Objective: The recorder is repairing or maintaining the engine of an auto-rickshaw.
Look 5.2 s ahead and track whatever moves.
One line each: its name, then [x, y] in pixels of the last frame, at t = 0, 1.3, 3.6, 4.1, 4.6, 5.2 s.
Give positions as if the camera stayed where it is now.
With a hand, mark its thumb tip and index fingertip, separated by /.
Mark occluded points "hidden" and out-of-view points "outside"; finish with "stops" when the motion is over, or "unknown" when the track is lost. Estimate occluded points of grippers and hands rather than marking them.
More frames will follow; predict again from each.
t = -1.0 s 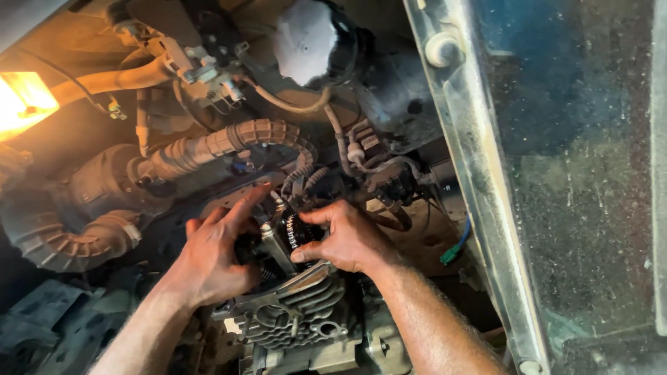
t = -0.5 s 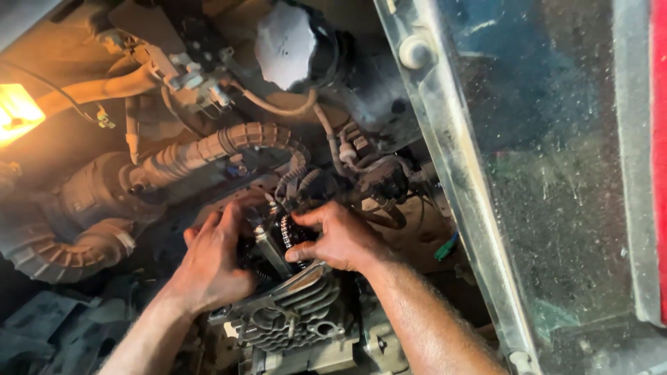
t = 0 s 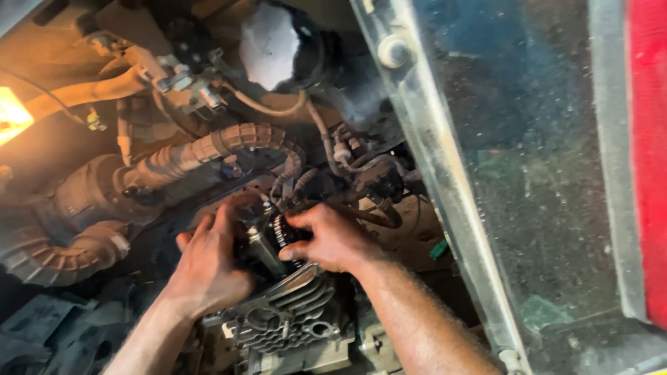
camshaft sprocket with timing chain: [282, 233] [278, 238] [283, 236] [278, 235] [279, 235] [270, 249]
left hand: [240, 275]/[242, 196] [234, 274]/[234, 219] unknown
right hand: [282, 260]/[288, 221] [277, 267]/[282, 220] [284, 268]/[282, 214] [279, 268]/[281, 210] [294, 263]/[280, 204] [266, 241]/[286, 193]

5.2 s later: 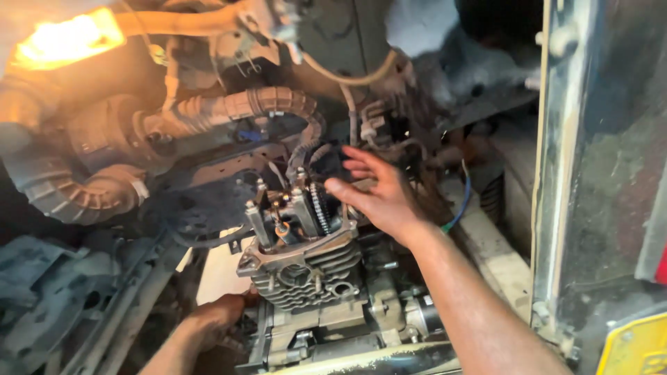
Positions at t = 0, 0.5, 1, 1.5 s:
left hand: [257, 296]/[263, 306] [294, 308]/[284, 311] [274, 299]/[264, 298] outside/[253, 359]
right hand: [328, 191]/[343, 152] outside unknown

